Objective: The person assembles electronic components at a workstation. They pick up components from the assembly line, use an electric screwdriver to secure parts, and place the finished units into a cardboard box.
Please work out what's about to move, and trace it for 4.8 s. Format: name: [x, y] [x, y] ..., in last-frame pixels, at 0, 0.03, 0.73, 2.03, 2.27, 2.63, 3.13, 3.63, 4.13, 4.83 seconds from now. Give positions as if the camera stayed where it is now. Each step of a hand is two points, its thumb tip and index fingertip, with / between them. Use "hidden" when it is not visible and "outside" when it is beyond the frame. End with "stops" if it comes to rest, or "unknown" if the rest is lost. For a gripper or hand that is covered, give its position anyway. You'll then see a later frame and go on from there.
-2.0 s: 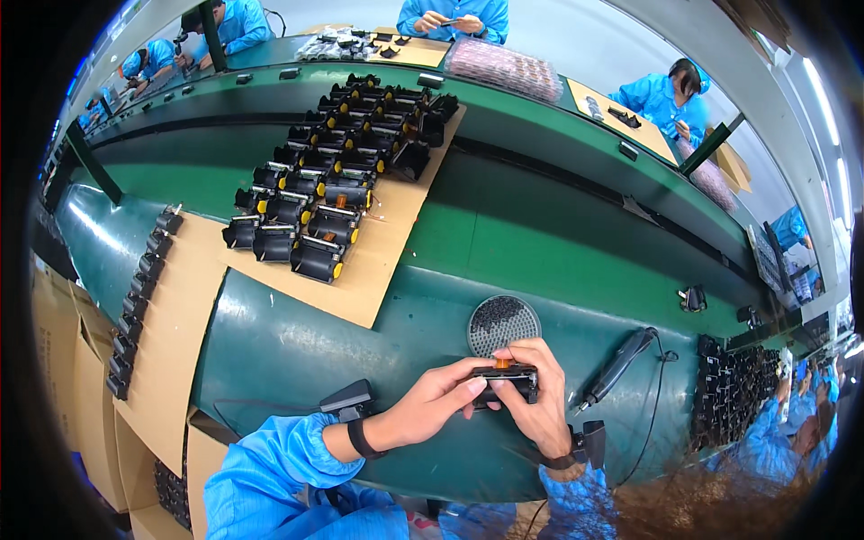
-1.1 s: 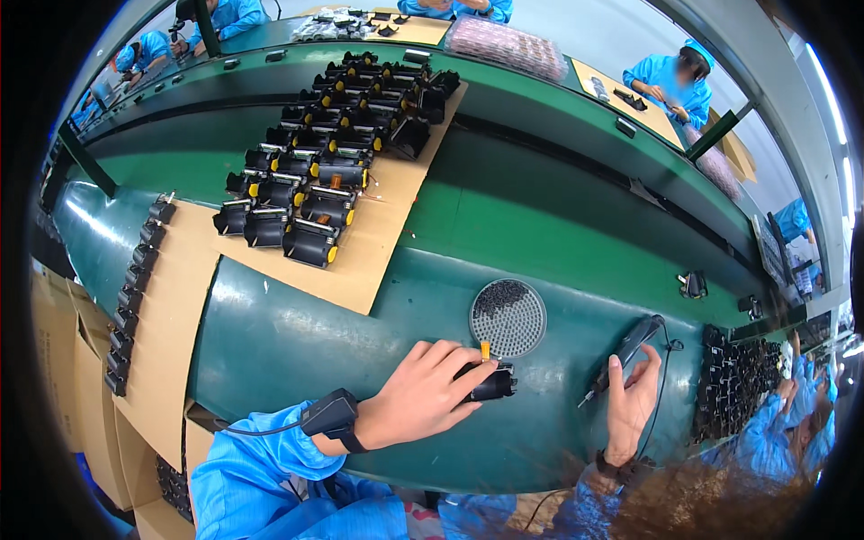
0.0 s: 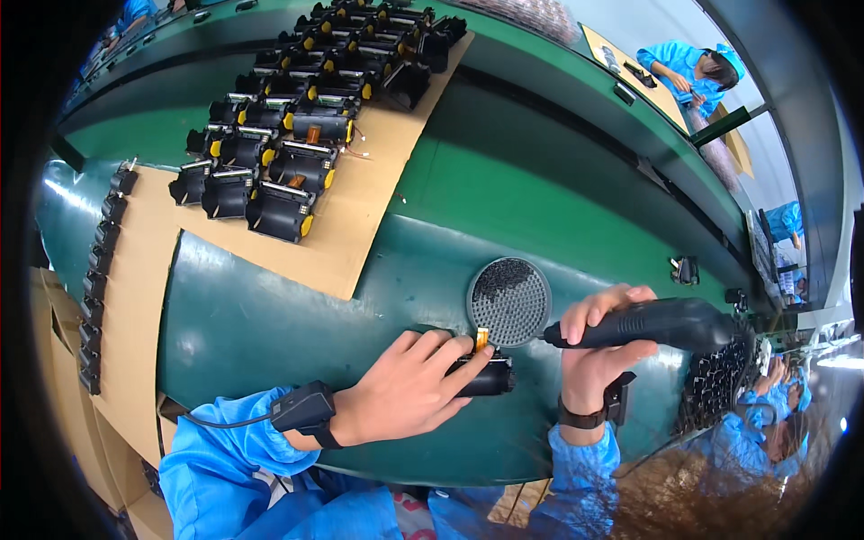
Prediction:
black electric screwdriver: [641, 325] [638, 322] [625, 324] [601, 376] [600, 376] [596, 377] [591, 384] [647, 360] [627, 324] [641, 351]
right hand: [665, 354]/[628, 286] [662, 350]/[622, 288] [647, 349]/[610, 290] [631, 420]/[599, 342] [631, 419]/[599, 341] [625, 422]/[592, 343] [605, 425]/[579, 355] [691, 404]/[671, 316] [668, 349]/[619, 287] [692, 384]/[651, 312]

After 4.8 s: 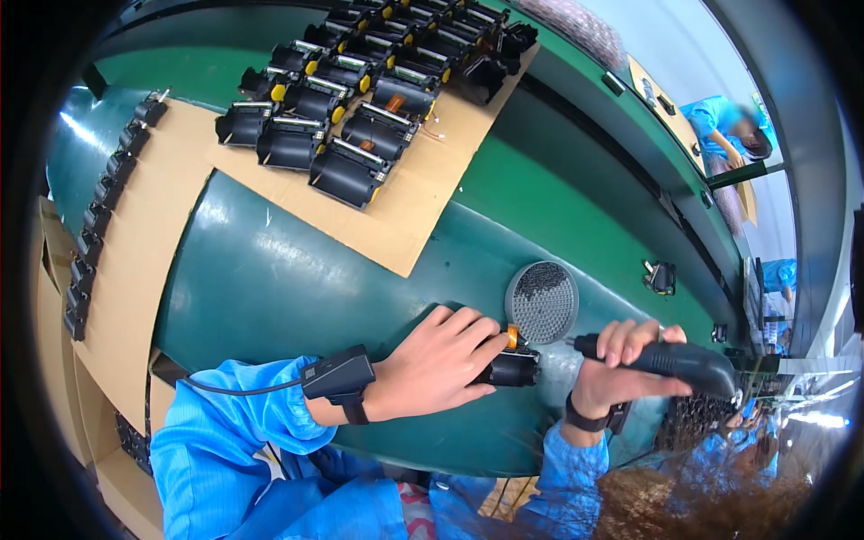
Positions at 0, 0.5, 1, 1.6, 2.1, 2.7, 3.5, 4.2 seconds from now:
black printer mechanism with orange ribbon cable: [508, 367] [506, 367] [505, 367] [505, 365] [477, 361] [289, 365] [85, 318] [81, 336]
black electric screwdriver: [655, 359] [614, 385] [606, 382] [644, 374] [596, 376] hidden hidden hidden
left hand: [487, 385]/[502, 335] [486, 385]/[501, 335] [485, 386]/[501, 336] [486, 383]/[503, 332] [473, 396]/[486, 340] [278, 391]/[279, 336] [94, 334]/[77, 303] [89, 342]/[68, 321]
right hand: [692, 393]/[666, 328] [642, 430]/[605, 357] [622, 428]/[582, 355] [680, 378]/[657, 354] [602, 354]/[597, 390] [606, 359]/[603, 383] [602, 363]/[615, 371] [622, 330]/[631, 345]

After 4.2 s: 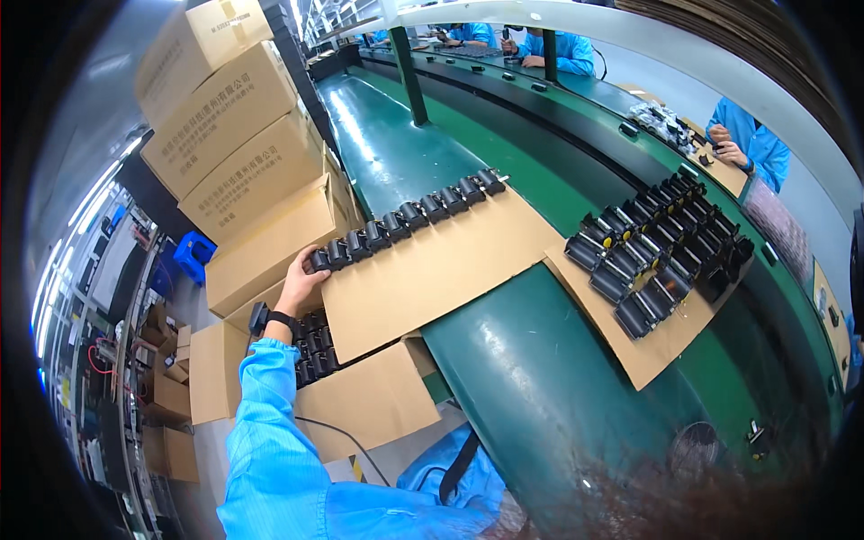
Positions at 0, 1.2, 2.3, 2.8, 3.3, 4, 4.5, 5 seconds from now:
black printer mechanism with orange ribbon cable: [757, 440] [747, 441] [695, 430] [686, 429] [689, 446] [681, 449] [684, 442] [673, 465]
left hand: [327, 271]/[317, 241] [616, 458]/[636, 427] [681, 430]/[699, 408] [679, 414]/[692, 411] [676, 449]/[698, 415] [667, 456]/[690, 420] [670, 448]/[689, 422] [664, 443]/[667, 449]
right hand: [727, 506]/[725, 526] [728, 462]/[772, 414] [750, 419]/[751, 416] [714, 464]/[726, 444] [700, 463]/[712, 452] [691, 459]/[702, 450] [684, 454]/[712, 440] [668, 457]/[691, 439]

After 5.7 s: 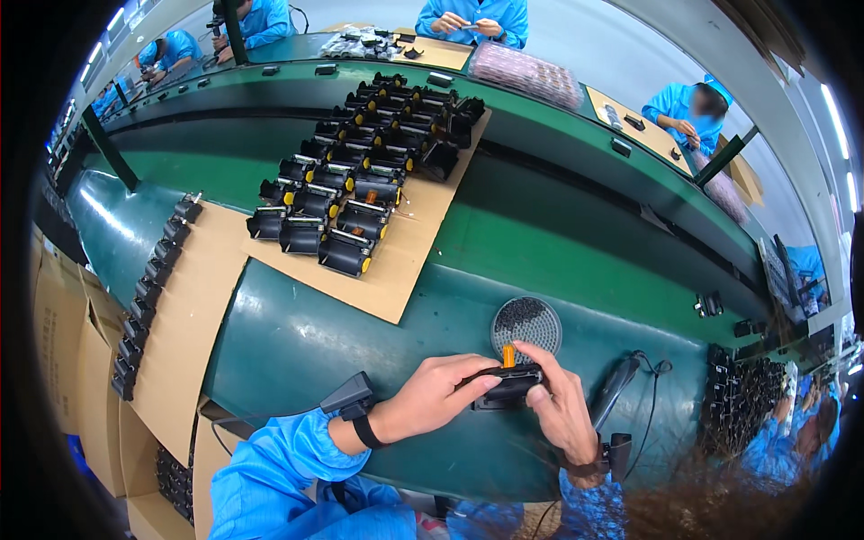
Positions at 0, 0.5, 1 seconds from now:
black printer mechanism with orange ribbon cable: [508, 385] [510, 403] [501, 397]
left hand: [494, 379]/[500, 362] [494, 420]/[519, 387] [480, 415]/[506, 377]
right hand: [527, 376]/[525, 340] [538, 379]/[533, 356] [611, 396]/[647, 370]

